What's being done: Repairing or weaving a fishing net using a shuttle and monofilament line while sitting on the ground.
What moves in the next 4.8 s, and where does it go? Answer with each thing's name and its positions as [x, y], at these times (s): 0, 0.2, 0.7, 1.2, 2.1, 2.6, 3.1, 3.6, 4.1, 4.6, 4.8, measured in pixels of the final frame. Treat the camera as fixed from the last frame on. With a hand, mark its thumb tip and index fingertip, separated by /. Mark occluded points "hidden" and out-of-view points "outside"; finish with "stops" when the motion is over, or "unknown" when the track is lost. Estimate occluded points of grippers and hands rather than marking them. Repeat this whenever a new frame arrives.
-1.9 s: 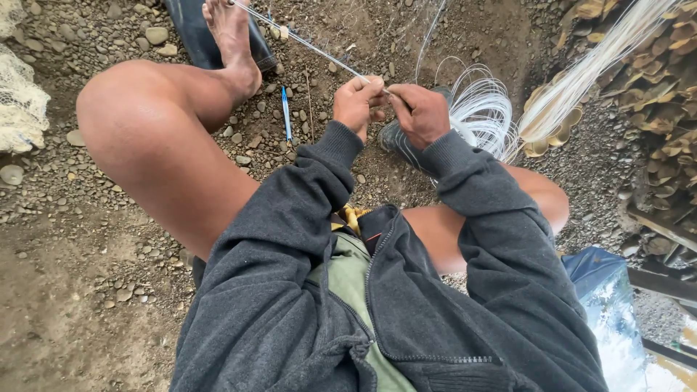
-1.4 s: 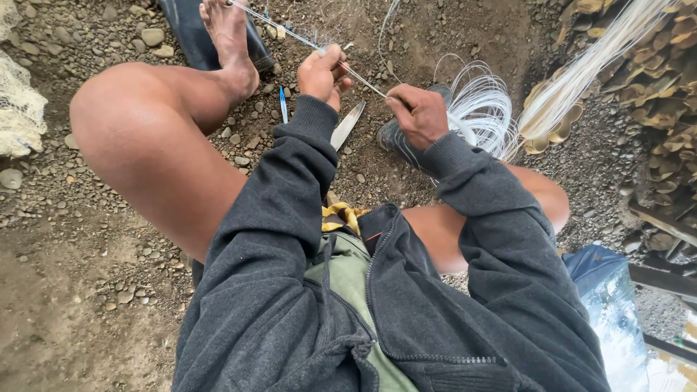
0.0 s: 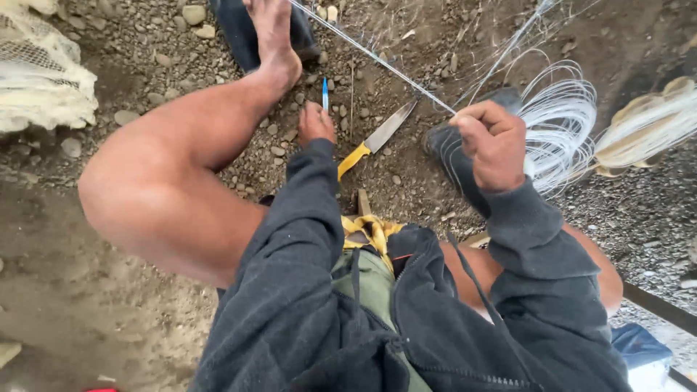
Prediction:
thin measuring stick: [352, 100] [352, 100] [350, 88] [393, 126] [406, 101] [411, 88] [408, 89] [407, 88] [406, 93] [403, 103] [401, 102]
white net edge line: [379, 60] [380, 59] [380, 65] [347, 67] [341, 67] [349, 65] [348, 67] [348, 65] [348, 68] [349, 75] [350, 75]
left hand: [321, 107]/[319, 107] [326, 110]/[323, 112] [349, 115]/[339, 103] [404, 151]/[394, 133] [388, 100]/[399, 92] [393, 88]/[400, 82] [390, 87]/[397, 83] [390, 88]/[397, 82] [390, 89]/[395, 86] [379, 93]/[384, 87] [378, 92]/[381, 86]
right hand: [461, 117]/[455, 116] [461, 114]/[455, 113] [452, 120]/[447, 121] [431, 123]/[427, 124] [434, 125]/[431, 125] [437, 125]/[434, 126] [435, 128]/[432, 127] [434, 129]/[430, 128] [432, 131]/[430, 128] [448, 154]/[445, 156] [447, 157]/[444, 156]

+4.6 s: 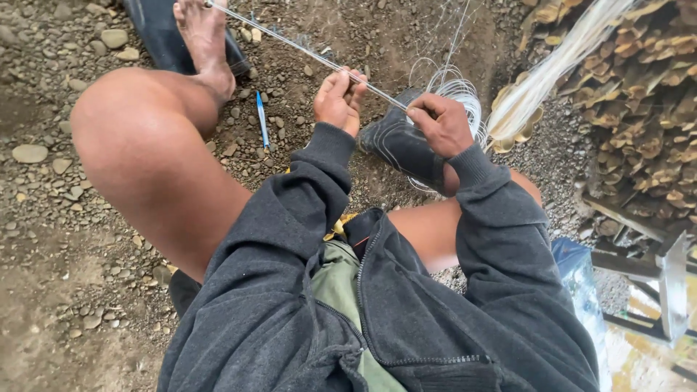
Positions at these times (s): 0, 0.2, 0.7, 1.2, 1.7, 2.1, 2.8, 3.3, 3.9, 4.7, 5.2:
blue netting shuttle: [262, 119] [262, 119] [262, 119] [262, 119] [262, 119] [262, 119] [262, 119] [278, 100] [329, 136] [366, 65] outside
thin measuring stick: [362, 84] [361, 83] [366, 88] [351, 182] stops
white net edge line: [314, 56] [315, 56] [319, 59] [324, 50] [333, 77] [333, 56] [349, 62] [327, 57] [316, 67] [343, 20] [345, 64]
left hand: [342, 73]/[345, 68] [340, 72]/[342, 68] [337, 73]/[339, 69] [383, 118]/[385, 113] outside [308, 27]/[316, 17] [271, 104]/[268, 106] [287, 102]/[283, 95] [345, 151]/[348, 144] [398, 82]/[381, 84] outside
right hand: [412, 114]/[410, 116] [411, 117]/[409, 117] [409, 113]/[408, 118] [403, 105]/[399, 106] [383, 133]/[383, 133] [383, 130]/[379, 129] [413, 107]/[407, 110] [406, 126]/[400, 126] [378, 118]/[375, 120] [342, 140]/[347, 136] [349, 121]/[344, 121]

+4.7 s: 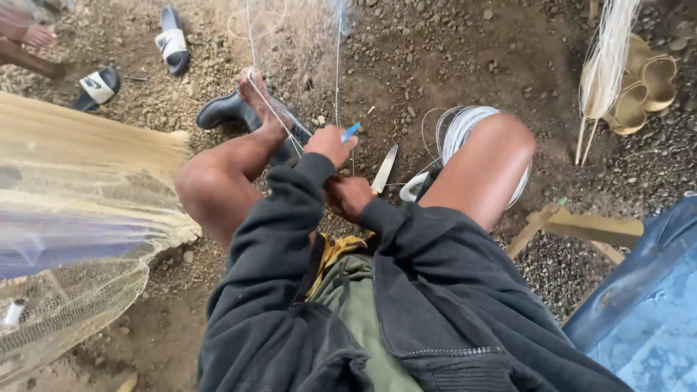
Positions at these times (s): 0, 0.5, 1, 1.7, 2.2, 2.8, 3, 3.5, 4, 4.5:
blue netting shuttle: [348, 134] [253, 63] [357, 260] [413, 338] [298, 170] [334, 135] [339, 126] [327, 125] [313, 137] [295, 147]
white net edge line: [285, 125] [301, 148] [282, 124] [275, 103] [329, 90] [332, 89] [326, 89] [320, 87] [333, 95] [326, 100]
left hand: [352, 137]/[343, 144] [285, 73]/[284, 69] [399, 293]/[428, 287] [427, 389]/[493, 356] [308, 181]/[321, 181] [343, 142]/[328, 119] [345, 130]/[340, 103] [333, 122]/[334, 115] [311, 134]/[318, 128] [288, 144]/[292, 137]
right hand: [328, 197]/[333, 192] [323, 182]/[323, 183] [325, 175]/[321, 175] [329, 149]/[326, 151] [351, 134]/[351, 137] [357, 127]/[353, 129] [355, 130]/[350, 133] [356, 136]/[355, 136] [361, 133]/[360, 136] [352, 136]/[350, 137]

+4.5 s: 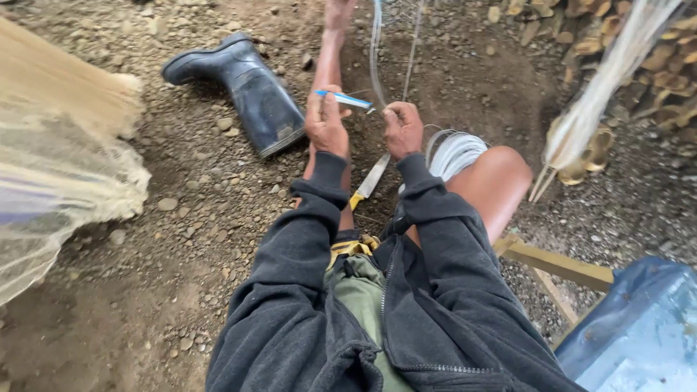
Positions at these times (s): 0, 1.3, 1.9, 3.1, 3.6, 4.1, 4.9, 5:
blue netting shuttle: [344, 99] [298, 129] [355, 117] [364, 72] [363, 98] [356, 81] [370, 64] [369, 65]
white net edge line: [374, 60] [359, 69] [377, 66] stops
left hand: [325, 93]/[330, 87] [279, 122]/[286, 119] [354, 117]/[358, 112] [354, 57]/[361, 56] [354, 83]/[361, 81] [353, 67]/[361, 69] [376, 53]/[379, 56] [376, 53]/[377, 57]
right hand: [386, 109]/[383, 109] [363, 116]/[362, 119] [386, 108]/[382, 112] [385, 108]/[385, 109] [382, 109]/[382, 111] [390, 107]/[392, 109] [387, 113]/[385, 112] [386, 113]/[383, 113]

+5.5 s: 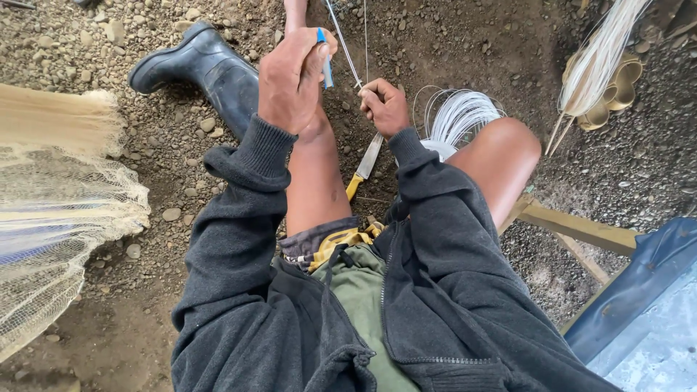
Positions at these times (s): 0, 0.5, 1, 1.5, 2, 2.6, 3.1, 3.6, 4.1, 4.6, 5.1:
blue netting shuttle: [325, 59] [330, 85] [358, 68] [316, 68] [319, 66] [360, 155] [360, 191] [290, 169] [349, 88] [324, 53] [341, 108]
white net edge line: [344, 47] [340, 37] [331, 18] [335, 28] [335, 33] [337, 35] [342, 34] [354, 29] [343, 35] stops
left hand: [329, 46]/[333, 44] [323, 87]/[316, 56] [358, 72]/[358, 51] [325, 74]/[340, 62] [335, 84]/[341, 86] [368, 171]/[377, 168] [344, 202]/[364, 187] [297, 175]/[304, 170] [339, 98]/[346, 81] [326, 57]/[326, 46] [352, 111]/[352, 104]
right hand: [363, 93]/[360, 96] [360, 90]/[354, 95] [360, 91]/[353, 98] [359, 92]/[355, 98] [357, 94]/[355, 97] [360, 91]/[356, 97] [365, 89]/[361, 91] [378, 81]/[374, 85] [368, 91]/[362, 96] [364, 96]/[362, 99] [366, 88]/[363, 91]

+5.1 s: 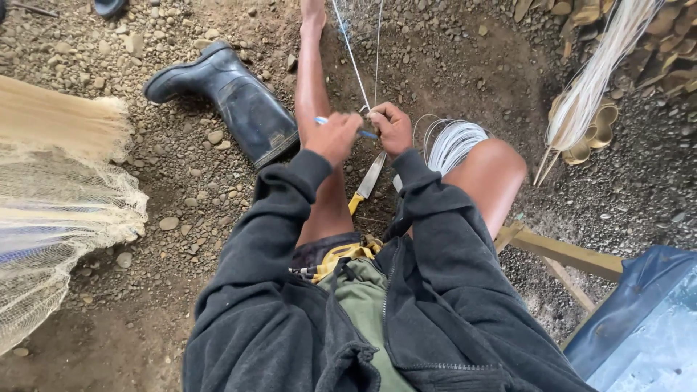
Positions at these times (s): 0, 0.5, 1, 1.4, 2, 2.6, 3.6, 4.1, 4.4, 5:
blue netting shuttle: [346, 127] [404, 235] [361, 234] [429, 224] [359, 108] [372, 101] [313, 196] [417, 203] [335, 75] [350, 104]
left hand: [356, 131]/[357, 125] [382, 221]/[404, 216] [358, 230]/[366, 218] [426, 221]/[424, 192] [350, 109]/[336, 82] [366, 99]/[365, 80] [331, 196]/[339, 190] [417, 202]/[410, 187] [332, 79]/[334, 68] [350, 106]/[354, 100]

